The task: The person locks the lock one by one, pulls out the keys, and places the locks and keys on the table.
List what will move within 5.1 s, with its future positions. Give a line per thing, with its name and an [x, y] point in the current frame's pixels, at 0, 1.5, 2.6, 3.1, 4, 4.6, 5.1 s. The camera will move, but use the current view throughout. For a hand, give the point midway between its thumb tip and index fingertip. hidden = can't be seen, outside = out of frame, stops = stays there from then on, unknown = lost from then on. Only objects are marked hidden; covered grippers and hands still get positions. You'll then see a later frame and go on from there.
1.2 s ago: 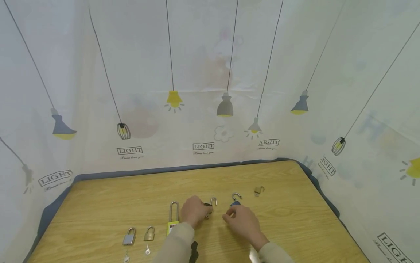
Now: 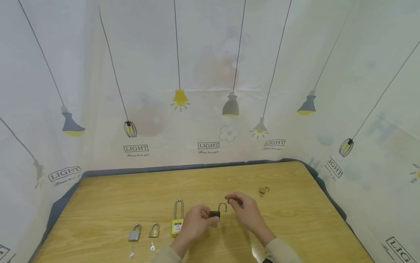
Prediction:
right hand: [227, 196] [219, 203] [215, 204] [216, 205] [214, 209] [214, 207] [214, 202]

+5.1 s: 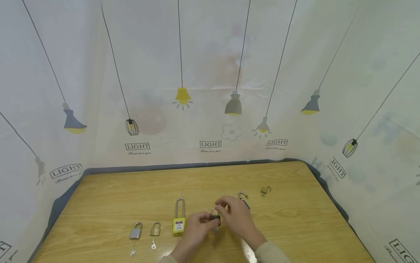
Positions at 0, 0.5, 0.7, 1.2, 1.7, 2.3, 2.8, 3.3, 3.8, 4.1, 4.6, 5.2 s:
black padlock: [215, 218] [211, 215] [211, 215] [211, 214] [211, 213] [211, 214] [210, 214] [210, 214] [209, 212] [209, 212] [207, 211] [206, 220]
left hand: [219, 216] [215, 211] [214, 210] [213, 209] [213, 209] [213, 208] [213, 208] [213, 208] [212, 208] [211, 206] [209, 206] [207, 216]
right hand: [216, 202] [221, 209] [218, 216] [212, 219] [212, 218] [211, 219] [211, 219] [211, 221] [212, 222] [211, 224] [214, 226] [219, 224]

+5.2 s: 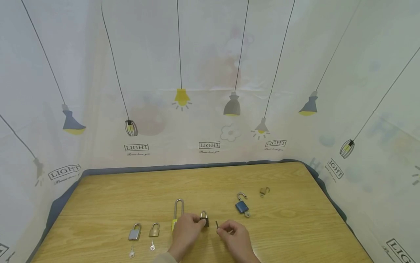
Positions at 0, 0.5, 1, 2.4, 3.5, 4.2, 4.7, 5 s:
silver key of the black padlock: [217, 225] [218, 226] [216, 228] [213, 234] [202, 240] stops
left hand: [206, 217] [205, 217] [204, 220] [202, 220] [195, 212] [196, 213] [198, 211] [201, 212]
right hand: [218, 224] [217, 225] [216, 227] [213, 232] [205, 237] [205, 236] [210, 233] [224, 219]

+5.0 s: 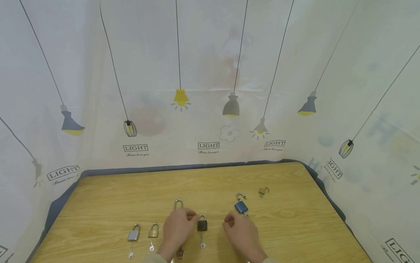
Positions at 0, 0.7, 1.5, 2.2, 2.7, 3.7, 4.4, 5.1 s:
blue padlock: [241, 206] [240, 206] [239, 205] [235, 210] [225, 215] [221, 217] stops
silver key of the blue padlock: [246, 214] hidden hidden hidden hidden [224, 229] stops
left hand: [200, 212] [207, 215] [207, 214] [209, 209] [224, 196] [221, 198] stops
right hand: [223, 219] [240, 205] [239, 205] [232, 210] [221, 216] stops

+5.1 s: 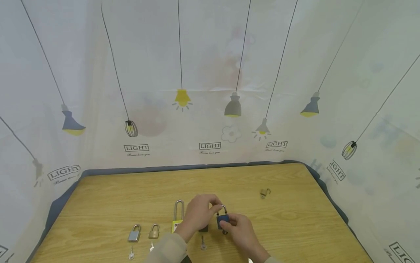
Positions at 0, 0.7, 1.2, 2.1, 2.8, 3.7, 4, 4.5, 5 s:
blue padlock: [223, 219] [223, 219] [220, 219] [224, 212] [224, 212] [225, 213] [226, 211] [226, 209] [228, 216]
left hand: [223, 202] [221, 205] [220, 203] [221, 219] [227, 220] [227, 222] [228, 223] [228, 227] [228, 236]
right hand: [220, 216] [219, 214] [217, 214] [221, 209] [221, 209] [222, 208] [223, 206] [224, 204] [227, 211]

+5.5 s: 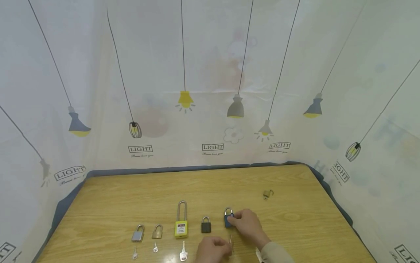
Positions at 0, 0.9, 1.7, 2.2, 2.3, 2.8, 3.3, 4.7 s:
left hand: [232, 241] [233, 238] [232, 236] [232, 235] [232, 236] [233, 234] [226, 224] [215, 221]
right hand: [229, 214] [233, 216] [243, 213] [245, 212] [245, 213] [247, 212] [258, 204] [266, 192]

